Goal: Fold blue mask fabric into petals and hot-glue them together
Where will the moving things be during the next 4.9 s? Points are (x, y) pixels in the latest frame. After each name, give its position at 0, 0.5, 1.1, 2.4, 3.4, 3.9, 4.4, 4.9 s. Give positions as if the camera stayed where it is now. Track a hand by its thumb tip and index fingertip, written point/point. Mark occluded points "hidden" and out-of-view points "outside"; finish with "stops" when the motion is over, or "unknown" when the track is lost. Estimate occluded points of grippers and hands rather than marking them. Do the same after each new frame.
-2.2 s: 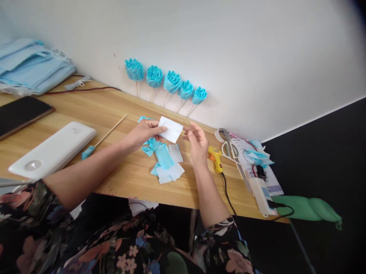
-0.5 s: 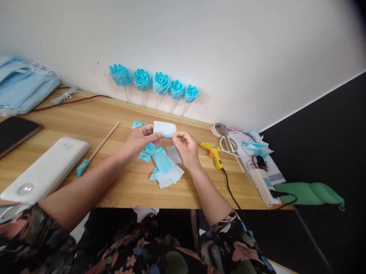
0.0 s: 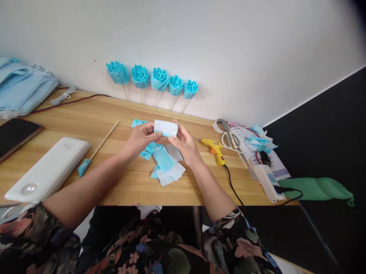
left hand: (164, 134)/(162, 132) (164, 134)/(163, 128) (166, 132)/(161, 142) (165, 129)/(163, 139) (165, 134)/(156, 144) (167, 136)/(158, 146) (165, 134)/(160, 141) (166, 133)/(166, 135)
right hand: (168, 137)/(170, 121) (170, 137)/(169, 136) (169, 137)/(168, 135) (167, 138)/(167, 130) (169, 137)/(168, 138) (170, 136)/(171, 136) (168, 137)/(167, 127) (169, 136)/(169, 131)

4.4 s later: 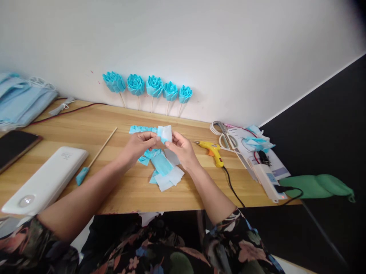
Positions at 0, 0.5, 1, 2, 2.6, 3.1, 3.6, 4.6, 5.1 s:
blue and white mask fabric piece: (165, 134) (168, 135) (166, 142) (165, 148) (165, 144) (164, 146) (164, 145) (166, 147) (161, 135)
left hand: (162, 139)/(157, 146) (163, 138)/(163, 139) (165, 142)/(160, 148) (165, 141)/(158, 152) (165, 140)/(157, 148) (166, 140)/(157, 150) (165, 140)/(160, 148) (166, 145)/(160, 151) (160, 135)/(158, 139)
right hand: (165, 142)/(164, 132) (166, 140)/(166, 135) (175, 133)/(168, 132) (170, 141)/(166, 143) (179, 131)/(166, 133) (168, 138)/(170, 146) (169, 138)/(171, 144) (171, 139)/(167, 133) (166, 146)/(156, 139)

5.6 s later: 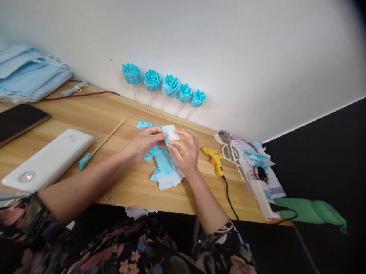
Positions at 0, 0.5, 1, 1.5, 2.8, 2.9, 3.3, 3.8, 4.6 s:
blue and white mask fabric piece: (170, 134) (170, 132) (169, 133) (170, 137) (171, 145) stops
left hand: (171, 135)/(164, 137) (173, 136)/(165, 137) (173, 140)/(171, 133) (172, 145)/(172, 131) (171, 141)/(167, 146) (171, 141)/(167, 145) (171, 141)/(166, 146) (170, 138)/(166, 143) (169, 138)/(164, 146)
right hand: (170, 144)/(169, 145) (175, 139)/(176, 141) (176, 139)/(176, 141) (172, 142)/(172, 133) (176, 142)/(173, 142) (178, 142)/(174, 141) (177, 142)/(171, 141) (184, 136)/(177, 131) (171, 142)/(170, 148)

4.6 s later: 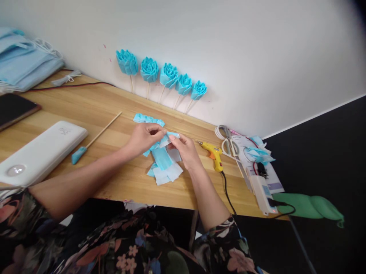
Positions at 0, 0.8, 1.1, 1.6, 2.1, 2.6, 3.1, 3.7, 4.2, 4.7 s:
blue and white mask fabric piece: (168, 139) (173, 135) stops
right hand: (169, 136)/(168, 142) (174, 134)/(177, 143) (174, 134)/(176, 141) (177, 131)/(177, 143) (171, 134)/(173, 140) (173, 133)/(173, 139) (173, 133)/(173, 139) (173, 133)/(174, 139) (172, 134)/(173, 140) (181, 129)/(174, 136)

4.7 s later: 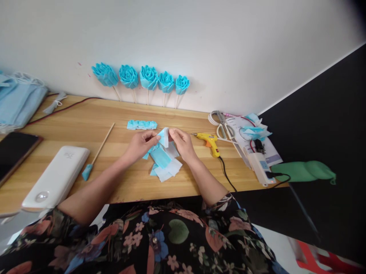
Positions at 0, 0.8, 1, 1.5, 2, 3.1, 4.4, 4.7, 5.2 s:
blue and white mask fabric piece: (164, 137) (163, 135) (164, 136) (164, 135) (163, 137) (156, 128) (152, 125) (152, 125) (154, 127)
yellow hot glue gun: (209, 140) (209, 140) (209, 140) (209, 140) (209, 140) (197, 140) (187, 119) (182, 121) (178, 123)
left hand: (161, 137)/(156, 143) (162, 137)/(158, 142) (159, 134)/(157, 142) (158, 133)/(156, 138) (161, 138)/(157, 144) (152, 129)/(148, 137) stops
right hand: (170, 130)/(167, 137) (163, 137)/(168, 142) (164, 136)/(169, 141) (165, 136)/(170, 141) (163, 138)/(169, 143) (207, 147)/(207, 143) (188, 133)/(184, 128) (183, 134)/(179, 132) (185, 129)/(178, 134)

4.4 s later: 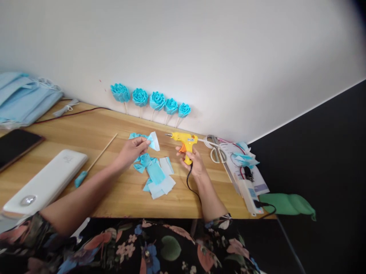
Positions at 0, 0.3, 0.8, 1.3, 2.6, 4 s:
yellow hot glue gun: (185, 140) (180, 141) (177, 143) stops
left hand: (152, 142)/(146, 149) (152, 142)/(146, 149) (153, 143)/(146, 150) (154, 144)/(147, 151) (151, 140)/(145, 149) (146, 136)/(143, 143)
right hand: (185, 152)/(181, 148) (180, 153)/(177, 150) (182, 150)/(175, 152) (181, 149)/(175, 152) (181, 151)/(177, 153) (182, 152)/(178, 154)

